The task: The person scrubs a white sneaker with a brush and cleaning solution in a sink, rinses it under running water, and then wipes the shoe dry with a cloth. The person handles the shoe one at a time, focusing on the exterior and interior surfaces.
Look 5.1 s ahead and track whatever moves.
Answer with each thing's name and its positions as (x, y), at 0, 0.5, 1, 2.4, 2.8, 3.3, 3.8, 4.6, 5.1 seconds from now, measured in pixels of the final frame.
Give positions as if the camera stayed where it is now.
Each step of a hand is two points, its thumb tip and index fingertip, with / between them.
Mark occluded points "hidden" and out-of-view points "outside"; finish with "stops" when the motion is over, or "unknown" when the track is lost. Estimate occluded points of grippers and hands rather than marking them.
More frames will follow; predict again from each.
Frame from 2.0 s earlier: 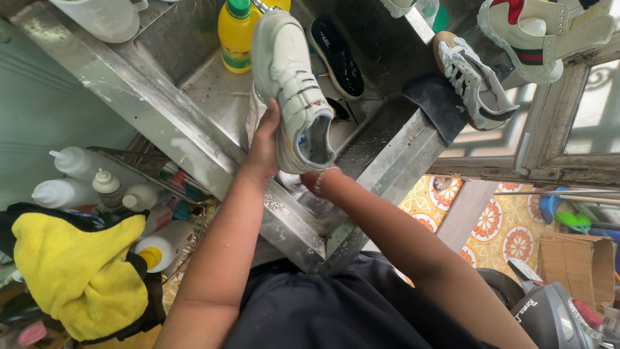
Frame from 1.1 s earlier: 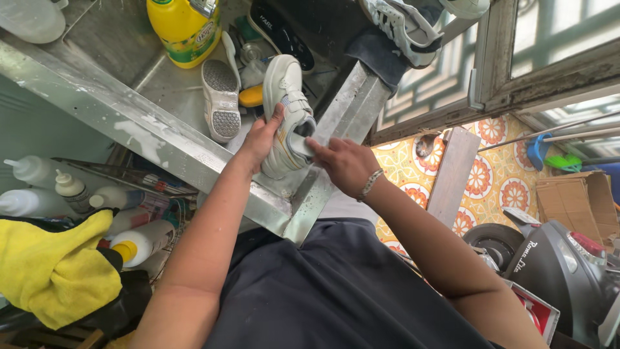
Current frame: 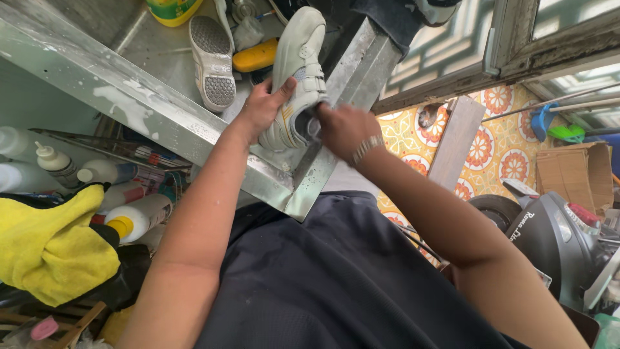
white velcro-strap sneaker: (298, 80) (299, 80) (295, 77) (301, 80) (307, 82) (305, 78) (306, 81) (310, 85) (311, 80)
white scrub brush with blue bristles: hidden hidden (304, 124) (310, 118) (314, 122) (302, 130) (307, 136) (309, 126) (307, 129)
left hand: (292, 80)/(296, 78) (293, 81)/(298, 83) (289, 76)/(293, 80) (292, 86)/(296, 83) (294, 93)/(299, 84) (295, 92)/(298, 83) (297, 91)/(300, 88) (299, 92)/(302, 89) (302, 92)/(302, 77)
right hand: (321, 127)/(318, 120) (319, 126)/(315, 117) (319, 142)/(311, 119) (320, 134)/(315, 120) (327, 136)/(317, 120) (323, 136)/(303, 124) (321, 136)/(304, 126) (321, 138)/(308, 123) (310, 154)/(300, 137)

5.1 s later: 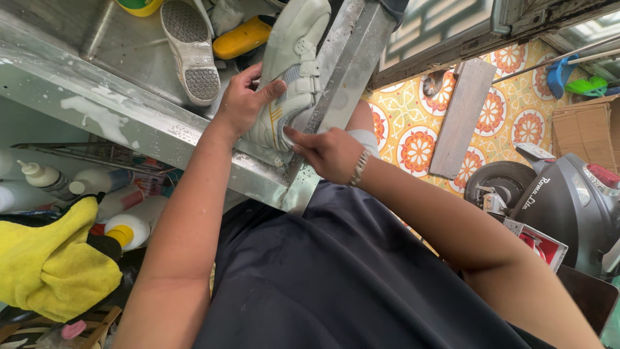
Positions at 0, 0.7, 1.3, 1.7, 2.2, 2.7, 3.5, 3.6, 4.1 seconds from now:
white velcro-strap sneaker: (294, 73) (299, 78) (299, 82) (296, 75) (182, 136) (169, 123) (199, 112) (202, 107) (203, 104)
white scrub brush with blue bristles: (295, 126) (294, 134) (300, 160) (310, 164) (262, 103) (271, 115) (287, 138) (286, 128) (277, 149)
left hand: (285, 87)/(285, 69) (285, 85)/(285, 68) (284, 85)/(284, 69) (277, 78)/(283, 67) (184, 164)/(220, 138) (183, 156)/(121, 140) (279, 158)/(267, 146) (281, 154)/(270, 149) (278, 157)/(273, 141)
right hand: (301, 153)/(289, 135) (302, 157)/(293, 136) (311, 176)/(303, 154) (331, 179)/(321, 159) (284, 121)/(278, 106) (259, 113)/(255, 106) (301, 150)/(289, 119) (301, 150)/(291, 122) (297, 159)/(285, 133)

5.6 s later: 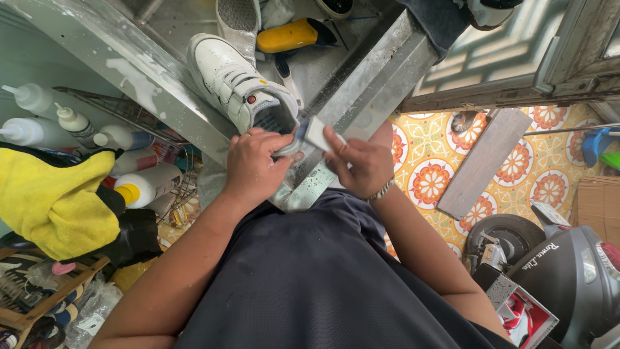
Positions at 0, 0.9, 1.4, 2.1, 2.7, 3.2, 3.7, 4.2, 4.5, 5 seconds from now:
white velcro-strap sneaker: (240, 89) (244, 92) (295, 122) (294, 121) (293, 117) (291, 119) (293, 117) (295, 116) (295, 116) (294, 123)
white scrub brush with blue bristles: (318, 136) (311, 134) (330, 136) (294, 174) (296, 174) (300, 169) (327, 127) (305, 144) (304, 144) (296, 174)
left hand: (295, 157)/(295, 141) (295, 156)/(295, 140) (294, 174)/(286, 158) (308, 180)/(307, 145) (311, 182)/(310, 145) (310, 184)/(308, 144) (312, 184)/(308, 151) (311, 183)/(304, 155) (311, 185)/(306, 157) (310, 184)/(307, 145)
right hand: (322, 162)/(320, 131) (314, 162)/(312, 132) (338, 160)/(340, 135) (323, 177)/(314, 153) (325, 174)/(314, 152) (327, 176)/(313, 157) (334, 154)/(324, 132) (324, 155)/(314, 129) (324, 157)/(315, 130) (330, 174)/(315, 151)

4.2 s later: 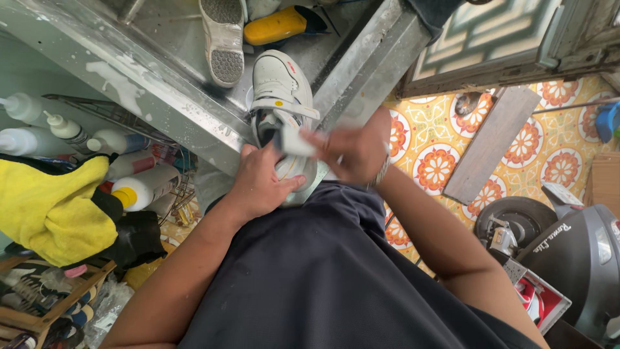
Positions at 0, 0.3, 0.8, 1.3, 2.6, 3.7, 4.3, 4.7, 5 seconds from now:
white velcro-strap sneaker: (283, 114) (283, 115) (282, 122) (269, 136) (174, 102) (244, 152) (238, 155) (241, 155) (244, 156)
white scrub brush with blue bristles: (294, 142) (294, 143) (288, 173) (328, 111) hidden (326, 99) (301, 128) (309, 120) (319, 109)
left hand: (304, 181)/(295, 153) (304, 184)/(297, 155) (302, 183)/(297, 144) (281, 182)/(265, 135) (207, 157)/(221, 145) (316, 145)/(302, 122) (317, 148)/(303, 124) (318, 150)/(304, 124) (318, 153)/(301, 124)
right hand: (315, 153)/(303, 127) (315, 155)/(304, 128) (323, 171)/(305, 150) (334, 135)/(330, 108) (267, 114)/(269, 108) (338, 127)/(337, 91) (329, 140)/(322, 116) (325, 142)/(318, 114) (326, 137)/(320, 107)

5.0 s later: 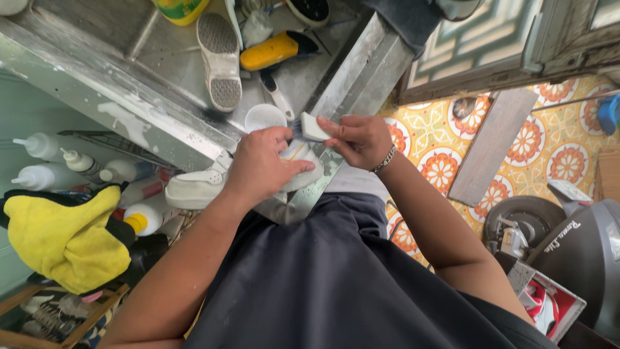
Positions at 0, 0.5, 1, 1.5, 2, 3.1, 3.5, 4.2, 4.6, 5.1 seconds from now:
white velcro-strap sneaker: (242, 177) (242, 178) (242, 178) (244, 182) (245, 178) (274, 169) stops
white scrub brush with blue bristles: (312, 127) (296, 151) (297, 146) (318, 136) (302, 150) (305, 142) (305, 137) (306, 146) (317, 129) (318, 127)
left hand: (313, 169)/(295, 142) (314, 167)/(297, 135) (313, 168)/(295, 139) (315, 177)/(294, 135) (270, 183)/(255, 148) (297, 163)/(298, 135) (300, 161)/(300, 131) (300, 163)/(297, 127) stops
right hand: (321, 152)/(312, 125) (319, 161)/(310, 138) (320, 158)/(310, 133) (326, 159)/(317, 134) (318, 167)/(311, 142) (316, 164)/(311, 137) (324, 158)/(316, 133) (326, 164)/(315, 137) (325, 158)/(320, 128) (323, 160)/(319, 129)

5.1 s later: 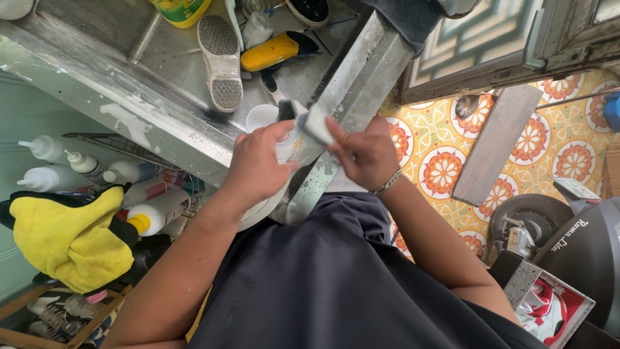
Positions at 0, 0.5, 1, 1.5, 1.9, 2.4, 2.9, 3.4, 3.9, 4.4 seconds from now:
white velcro-strap sneaker: (277, 165) (276, 165) (276, 167) (277, 169) (279, 170) (278, 170) (282, 167) (281, 166) (283, 164) (274, 149)
white scrub brush with blue bristles: (317, 125) (303, 148) (300, 152) (323, 117) (310, 140) (318, 133) (331, 124) (323, 135) (306, 154) (290, 146)
left hand: (298, 163)/(294, 124) (299, 162)/(300, 125) (299, 170)/(302, 140) (299, 175)/(299, 146) (301, 176)/(300, 150) (300, 175)/(304, 137) (299, 173)/(301, 130) (299, 174)/(298, 128) (297, 165)/(293, 120) (265, 95)/(284, 107)
right hand: (323, 158)/(318, 127) (322, 165)/(315, 135) (324, 164)/(319, 136) (332, 149)/(329, 121) (333, 156)/(326, 128) (335, 157)/(330, 128) (337, 158)/(332, 129) (335, 165)/(328, 136) (332, 170)/(322, 144) (307, 170)/(302, 140)

